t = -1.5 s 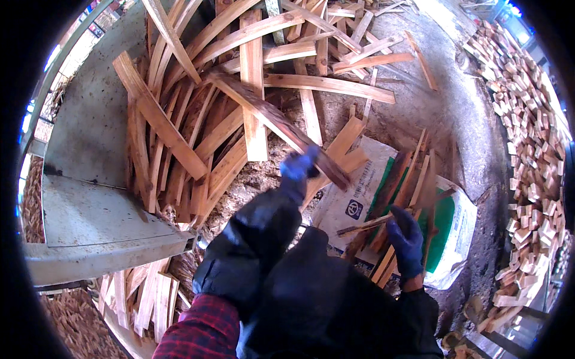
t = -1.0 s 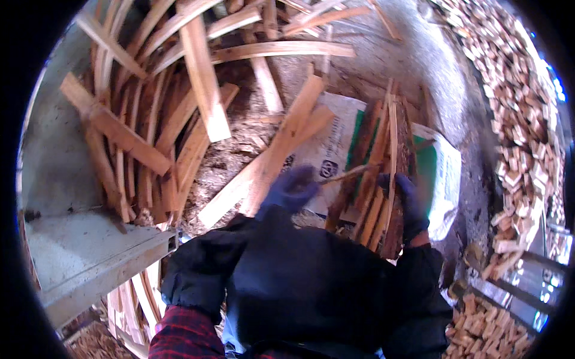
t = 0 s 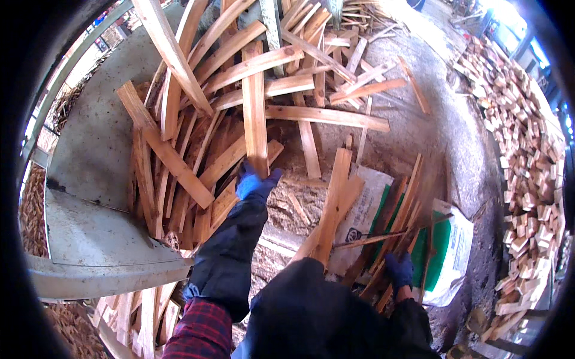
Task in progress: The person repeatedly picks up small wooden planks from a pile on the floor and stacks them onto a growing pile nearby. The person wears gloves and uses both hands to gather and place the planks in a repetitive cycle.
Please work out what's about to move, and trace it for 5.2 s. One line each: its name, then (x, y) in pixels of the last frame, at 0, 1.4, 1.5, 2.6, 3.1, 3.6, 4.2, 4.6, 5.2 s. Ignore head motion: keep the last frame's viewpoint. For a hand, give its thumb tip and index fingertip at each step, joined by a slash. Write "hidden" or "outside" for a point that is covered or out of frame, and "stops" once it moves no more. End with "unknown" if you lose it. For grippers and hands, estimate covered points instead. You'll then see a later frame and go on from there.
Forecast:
dark bark-edged plank: (411, 224) (379, 223) (380, 222) (417, 241) (387, 213) stops
wide pale plank: (255, 108) (309, 213) (309, 213) (309, 213) (309, 213) hidden hidden hidden hidden
orange knotted plank: (225, 162) (310, 156) (311, 156) (332, 192) stops
wide pale plank: (171, 49) (171, 49) (171, 49) (204, 198) (292, 204) stops
long pale plank: hidden hidden hidden (214, 102) (214, 102) (287, 118) (265, 190) stops
wide orange plank: (164, 148) (164, 148) (164, 148) (164, 148) (164, 148) (164, 148) (153, 139) (227, 166) (287, 174)
pale knotted plank: hidden hidden hidden hidden hidden hidden (166, 145) (215, 213) (265, 198)
left hand: (274, 172)/(249, 163) (291, 161)/(296, 133) (290, 160)/(298, 133) (217, 227)/(194, 213) (287, 211)/(265, 186) (284, 195)/(268, 176) (196, 160)/(164, 158) (235, 236)/(219, 214) (252, 206)/(262, 180)

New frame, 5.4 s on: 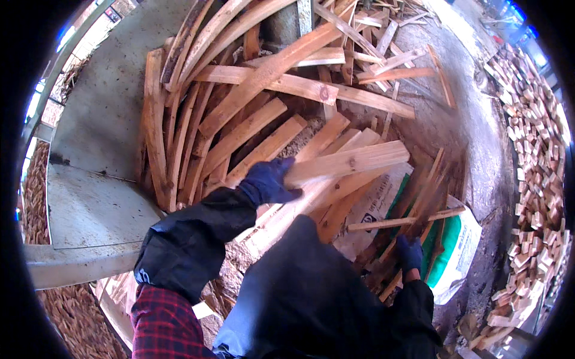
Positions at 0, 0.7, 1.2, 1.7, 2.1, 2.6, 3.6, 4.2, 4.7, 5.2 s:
pale knotted plank: (323, 168) (317, 187) (317, 187) (317, 187) hidden hidden hidden hidden hidden hidden
long orange plank: (268, 74) (303, 127) (277, 162) (277, 162) hidden hidden hidden hidden hidden hidden
thick tan plank: (155, 117) (155, 117) (154, 109) (246, 116) (293, 157) (293, 157) hidden hidden hidden hidden
narrow wooden slat: hidden hidden hidden (206, 34) (206, 34) (251, 60) (370, 186) (370, 186) (376, 181) (406, 213)
short tan plank: hidden hidden (249, 157) (249, 157) (249, 157) (249, 157) (286, 163) (323, 174) (340, 134) (320, 180)
left hand: (295, 194)/(291, 158) (271, 195)/(257, 159) (174, 140)/(149, 138) (214, 170)/(198, 145) (221, 92)/(195, 63) (243, 161)/(240, 150) (279, 169)/(270, 161) (278, 208)/(274, 179) (330, 173)/(314, 153) (288, 123)/(285, 126)
right hand: (399, 237)/(409, 238) (398, 238)/(410, 238) (401, 236)/(412, 237) (400, 236)/(409, 238) (400, 237)/(412, 237) (400, 237)/(413, 237) (399, 235)/(413, 237) (380, 222)/(393, 213) (356, 218)/(363, 210) (405, 241)/(411, 235)

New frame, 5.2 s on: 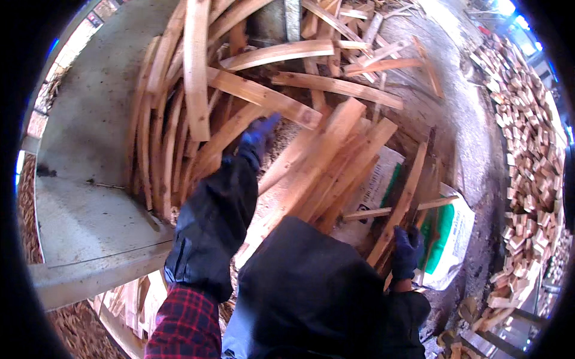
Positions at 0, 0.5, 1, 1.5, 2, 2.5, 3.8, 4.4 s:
plank with round end knot: (265, 97) (280, 133) (290, 159) (294, 156) (290, 164) (290, 164) hidden hidden
smooth tan plank: (225, 136) (225, 136) (225, 136) (225, 136) (236, 124) (260, 127) (306, 154) hidden
left hand: (277, 118)/(274, 121) (290, 189)/(285, 190) (282, 180)/(270, 164) (280, 165)/(282, 164) (247, 142)/(231, 119) (254, 150)/(244, 130) (293, 162)/(301, 167) unknown
right hand: (401, 229)/(407, 224) (388, 234)/(406, 224) (393, 227)/(410, 217) (360, 233)/(369, 226) (345, 230)/(351, 220) (346, 231)/(349, 220) (350, 198)/(347, 199) (344, 185)/(341, 186)

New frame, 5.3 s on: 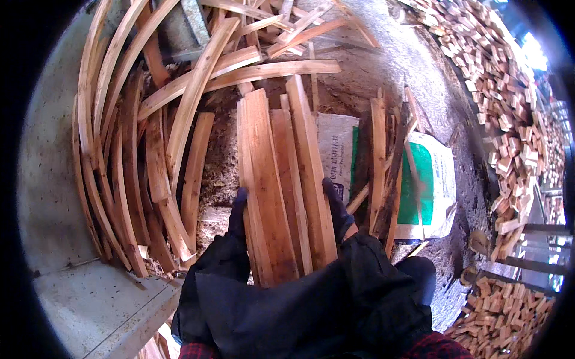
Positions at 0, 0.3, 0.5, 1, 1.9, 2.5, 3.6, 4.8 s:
bundle of wooden planks: (283, 184) (310, 160) (382, 119) (551, 280) hidden hidden hidden hidden
right hand: (326, 179)/(309, 184) (365, 182)/(337, 181) (425, 182)/(397, 173) unknown

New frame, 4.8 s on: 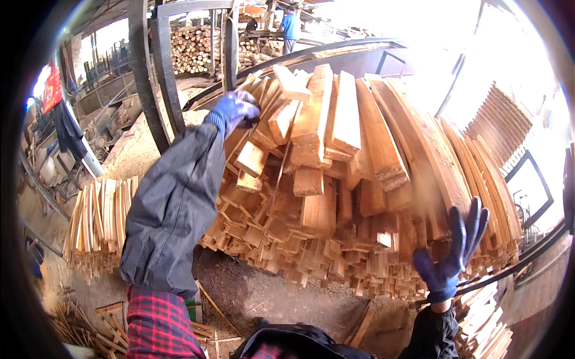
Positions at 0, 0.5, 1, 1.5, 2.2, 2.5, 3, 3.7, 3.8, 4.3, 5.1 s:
pale narrow board: (289, 83) (286, 78) (291, 109) (291, 109) hidden hidden hidden hidden hidden hidden hidden
left hand: (260, 104)/(261, 101) (313, 108)/(303, 99) (236, 135)/(237, 131) (284, 166)/(272, 133) (258, 358)/(256, 354) outside outside outside outside outside outside
right hand: (422, 241)/(458, 204) (433, 205)/(448, 183) (439, 202)/(449, 181) (438, 200)/(449, 181) (360, 247)/(367, 220) (195, 355)/(172, 343) outside/(216, 352) (210, 343)/(208, 340) (210, 344)/(208, 341) outside (194, 349)/(195, 349)

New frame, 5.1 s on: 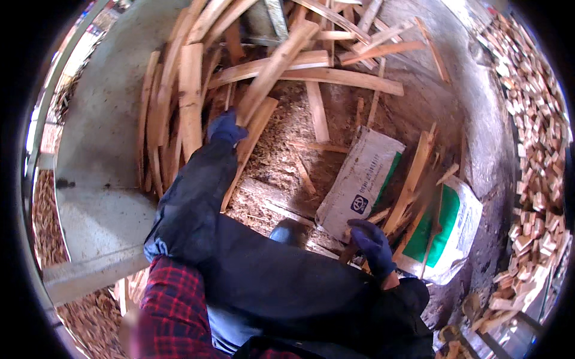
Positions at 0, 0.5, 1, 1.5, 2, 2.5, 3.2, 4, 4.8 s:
long knotted plank: (272, 74) (318, 162) (343, 187) stops
broad pale plank: (190, 99) (190, 99) (193, 111) (337, 156) (352, 171) (340, 177) stops
slim reddish plank: hidden hidden hidden hidden (165, 90) (168, 101) (283, 160) (335, 166) (335, 166)
thin bark-covered slat: hidden hidden hidden hidden hidden hidden hidden (167, 74) (316, 102)
left hand: (249, 138)/(236, 111) (297, 205)/(284, 180) (212, 164)/(182, 157) (303, 201)/(294, 168) (326, 217)/(320, 196) (184, 169)/(168, 162) (258, 238)/(244, 216) (230, 145)/(209, 119) (284, 177)/(278, 157)
right hand: (357, 234)/(354, 228) (338, 239)/(336, 231) (336, 240)/(334, 233) (341, 241)/(340, 233) (350, 242)/(346, 235) (348, 235)/(346, 229) (340, 239)/(339, 233) (358, 229)/(354, 231) (321, 165)/(316, 145)

